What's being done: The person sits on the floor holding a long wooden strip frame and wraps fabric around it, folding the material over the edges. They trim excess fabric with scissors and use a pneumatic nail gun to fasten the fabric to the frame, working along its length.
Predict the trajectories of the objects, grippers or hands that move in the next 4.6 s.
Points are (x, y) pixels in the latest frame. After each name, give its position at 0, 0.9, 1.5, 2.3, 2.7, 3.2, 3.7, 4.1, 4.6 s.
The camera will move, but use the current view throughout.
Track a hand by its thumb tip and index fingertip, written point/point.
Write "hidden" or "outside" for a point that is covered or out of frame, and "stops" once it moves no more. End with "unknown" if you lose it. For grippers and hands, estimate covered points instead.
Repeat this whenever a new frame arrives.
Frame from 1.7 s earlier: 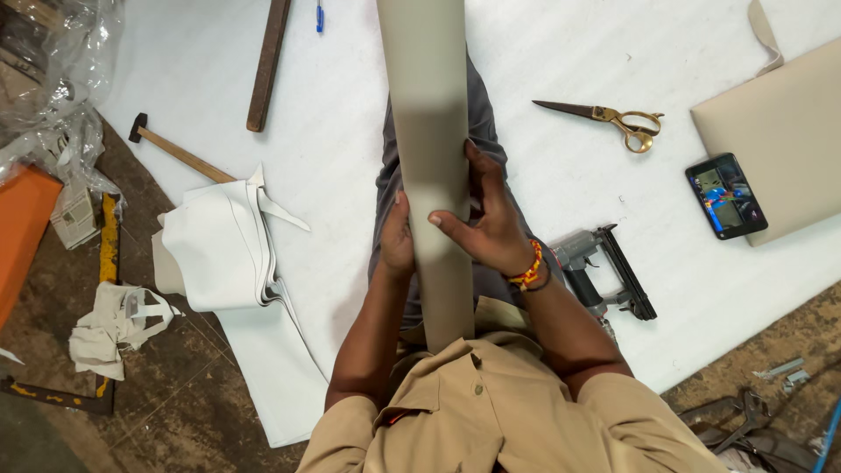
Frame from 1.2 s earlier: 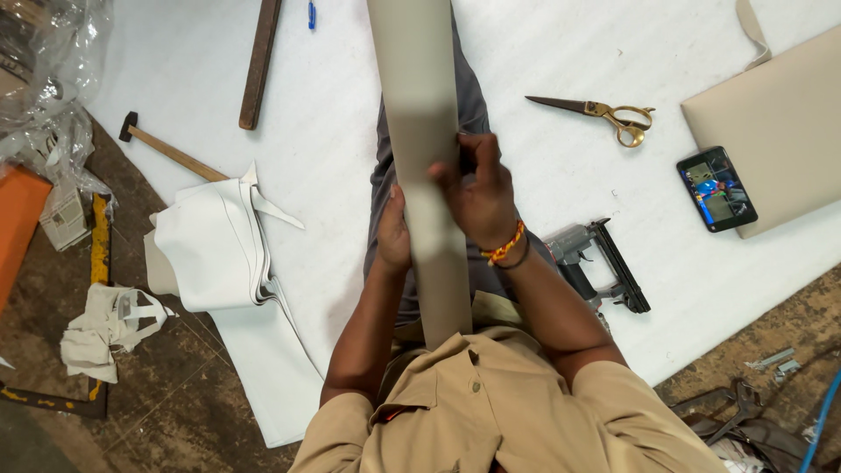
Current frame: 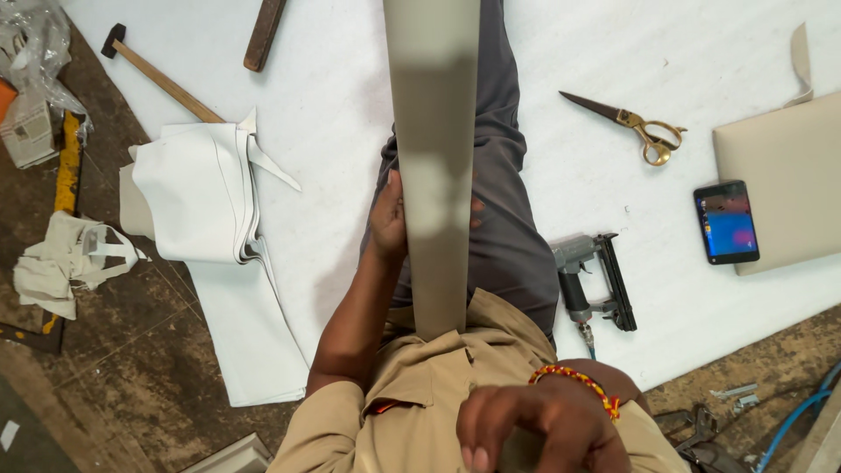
beige fabric-wrapped wooden strip: (435, 138) (470, 137) (466, 138) (458, 133) (473, 135) (452, 122) (426, 116) (436, 108) (425, 102)
left hand: (390, 170)/(453, 156) (420, 173)/(464, 170) (420, 170)/(459, 168) (414, 168)/(453, 180) (426, 165)/(467, 175) (409, 157)/(450, 160) (390, 146)/(433, 145) (396, 153)/(442, 148) (382, 156)/(420, 136)
right hand: outside (457, 247)/(468, 199) (453, 245)/(467, 201) (459, 197)/(502, 161) (543, 127)/(565, 95) (502, 181)/(471, 155) (473, 209)/(455, 195) (361, 218)/(335, 157) (399, 174)/(381, 153)

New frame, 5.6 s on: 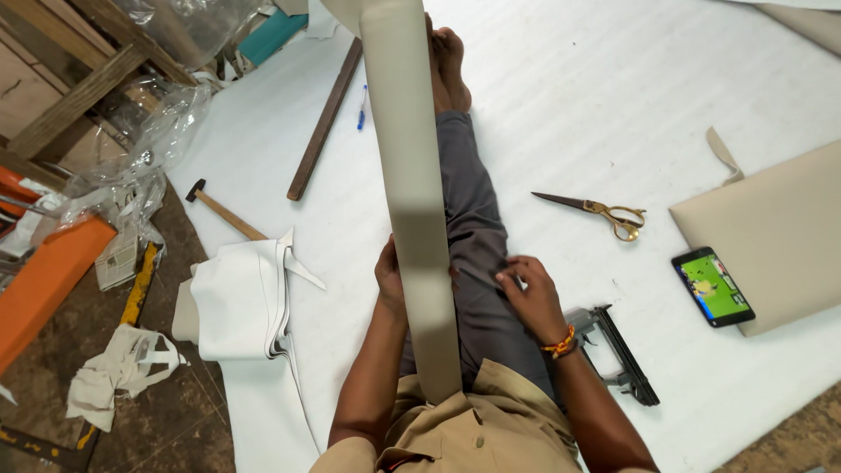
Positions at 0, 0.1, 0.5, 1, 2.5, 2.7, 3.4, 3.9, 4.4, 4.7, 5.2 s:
beige fabric-wrapped wooden strip: (415, 197) (418, 200) (430, 187) (429, 191) (436, 184) (438, 181) (432, 181) (447, 177) (347, 111) (317, 169) (408, 231)
left hand: (391, 235)/(434, 230) (396, 235)/(437, 235) (400, 244)/(443, 236) (399, 253)/(448, 250) (406, 250)/(452, 258) (410, 249)/(454, 264) (406, 247)/(445, 260) (415, 248)/(456, 268) (340, 226)/(397, 210) (316, 201)/(328, 167) (340, 215)/(369, 219)
right hand: (499, 276)/(505, 275) (500, 263)/(502, 259) (485, 151)/(474, 104) (465, 187)/(461, 140) (476, 146)/(476, 167) (468, 135)/(480, 168) (475, 149)/(458, 154) (496, 48)/(506, 102) (454, 174)/(442, 184) (501, 303)/(486, 280) (583, 328)/(573, 251)

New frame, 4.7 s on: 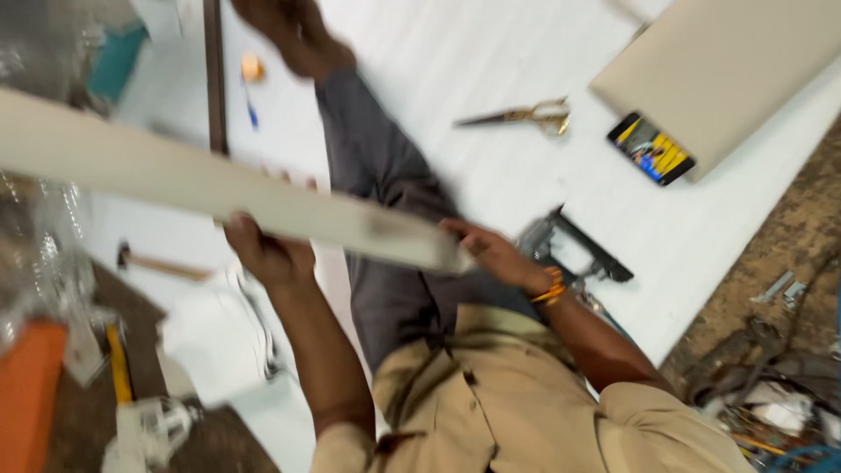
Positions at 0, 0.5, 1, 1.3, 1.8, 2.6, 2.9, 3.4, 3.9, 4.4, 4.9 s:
beige fabric-wrapped wooden strip: (223, 188) (344, 212) (406, 169) (358, 185) (178, 211) (334, 148) (313, 176) (306, 204) (322, 196) (272, 240) (327, 246)
left hand: (235, 222)/(234, 181) (276, 222)/(308, 214) (320, 246)/(371, 212) (279, 235)/(259, 213) (179, 231)/(152, 204) (347, 175)/(326, 151) (357, 193)/(322, 171) (340, 212)/(312, 193) (345, 209)/(330, 192) (324, 243)/(292, 191) (351, 238)/(303, 200)
right hand: (465, 241)/(446, 224) (536, 238)/(506, 166) (464, 139)/(470, 135) (536, 91)/(520, 80) (390, 199)/(395, 202) (430, 238)/(419, 220) (374, 136)/(361, 123) (301, 144)/(311, 141) (343, 146)/(343, 143) (320, 308)/(318, 299) (317, 219)/(320, 199)

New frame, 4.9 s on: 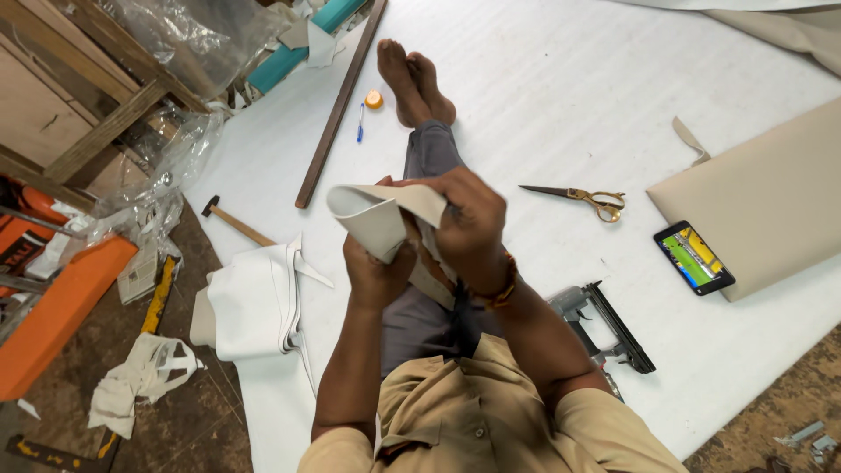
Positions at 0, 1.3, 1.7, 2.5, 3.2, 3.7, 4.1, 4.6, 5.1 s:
beige fabric-wrapped wooden strip: (398, 230) (369, 282) (347, 199) (381, 170) (379, 172) (449, 170) (512, 169) (546, 165) (566, 172)
gray pneumatic nail gun: (598, 326) (598, 326) (598, 326) (598, 326) (598, 326) (598, 326) (601, 330) (638, 313) (627, 287)
left hand: (415, 235)/(390, 192) (361, 289)/(343, 269) (356, 204)/(308, 129) (369, 165)/(370, 160) (367, 175)/(365, 175) (435, 133)/(428, 137) (513, 130)/(496, 144) (538, 148)/(515, 172) (562, 172)/(534, 188)
right hand: (404, 202)/(413, 186) (346, 338)/(323, 296) (387, 247)/(393, 182) (389, 223)/(390, 169) (400, 223)/(401, 150) (551, 229)/(565, 209) (578, 346)/(600, 342) (631, 339)/(642, 334) (650, 329)/(656, 275)

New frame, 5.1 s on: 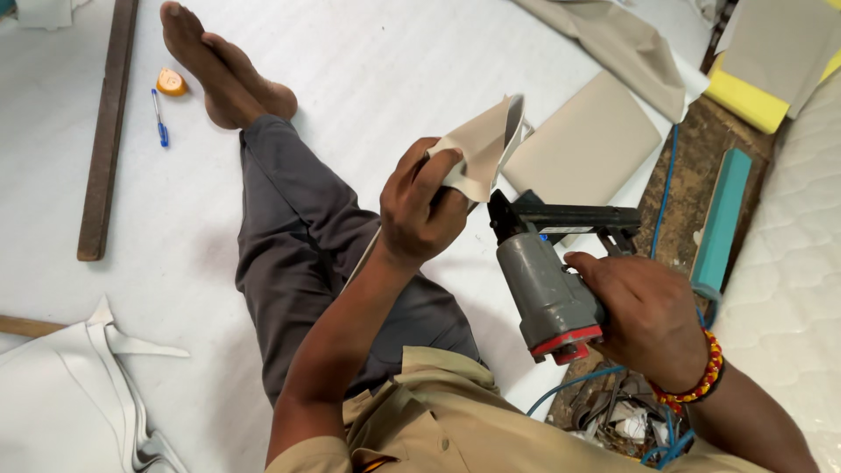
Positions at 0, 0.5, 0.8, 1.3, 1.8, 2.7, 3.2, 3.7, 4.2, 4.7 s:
beige fabric-wrapped wooden strip: (470, 171) (480, 154) (466, 140) (404, 162) (304, 147) (283, 165) (306, 142) (316, 152) (311, 174) (318, 218)
gray pneumatic nail gun: (552, 276) (546, 257) (546, 241) (495, 293) (505, 303) (487, 280) (487, 280) (487, 280) (487, 280) hidden
left hand: (465, 171)/(444, 193) (478, 169)/(451, 186) (449, 144)/(437, 164) (390, 202)/(363, 189) (302, 166)/(302, 167) (237, 140)/(273, 144) (264, 122)/(302, 136) (275, 104)/(301, 139) (268, 75)/(280, 122) (242, 99)/(268, 134)
right hand: (569, 305)/(570, 258) (567, 290)/(561, 245) (556, 280)/(572, 230) (474, 302)/(487, 283) (435, 281)/(439, 273) (280, 220)/(301, 123) (307, 197)/(288, 125) (319, 228)/(328, 167) (293, 179)/(305, 102) (281, 170)/(258, 101)

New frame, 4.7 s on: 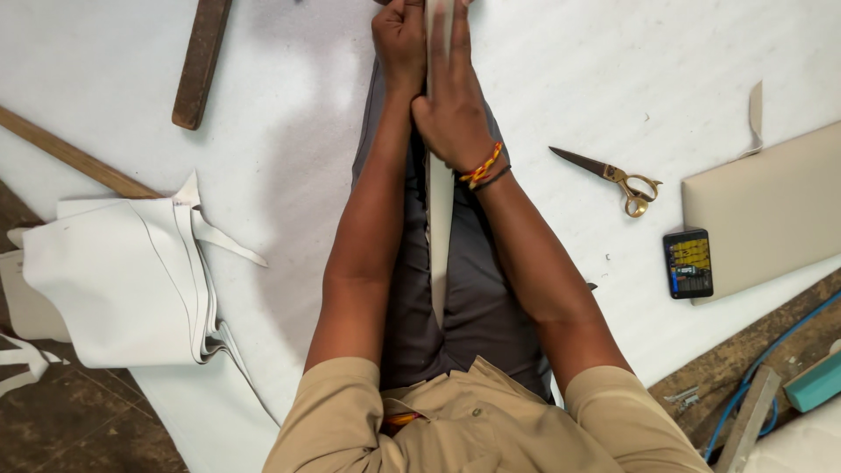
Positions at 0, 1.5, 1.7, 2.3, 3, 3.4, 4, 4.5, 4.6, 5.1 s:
beige fabric-wrapped wooden strip: (440, 164) (555, 195) (575, 203) (665, 235) (641, 222) (636, 211) (579, 180) (428, 154) (404, 162) (417, 221)
gray pneumatic nail gun: hidden (571, 315) (627, 316) (641, 439) (610, 422) (590, 394) (579, 331) (555, 338) (558, 335) (604, 393)
left hand: outside/(424, 19) (623, 104)/(560, 131) (647, 139)/(579, 155) (666, 247)/(589, 246) (653, 224)/(582, 223) (649, 226)/(577, 223) (562, 203)/(539, 126) (437, 52)/outside (373, 12)/outside (336, 139)/(452, 85)
right hand: (421, 81)/outside (540, 320)/(551, 309) (594, 328)/(610, 320) (599, 430)/(646, 391) (581, 419)/(615, 380) (566, 410)/(604, 363) (557, 342)/(586, 329) (516, 338)/(536, 326) (522, 327)/(535, 318) (396, 354)/(381, 321)

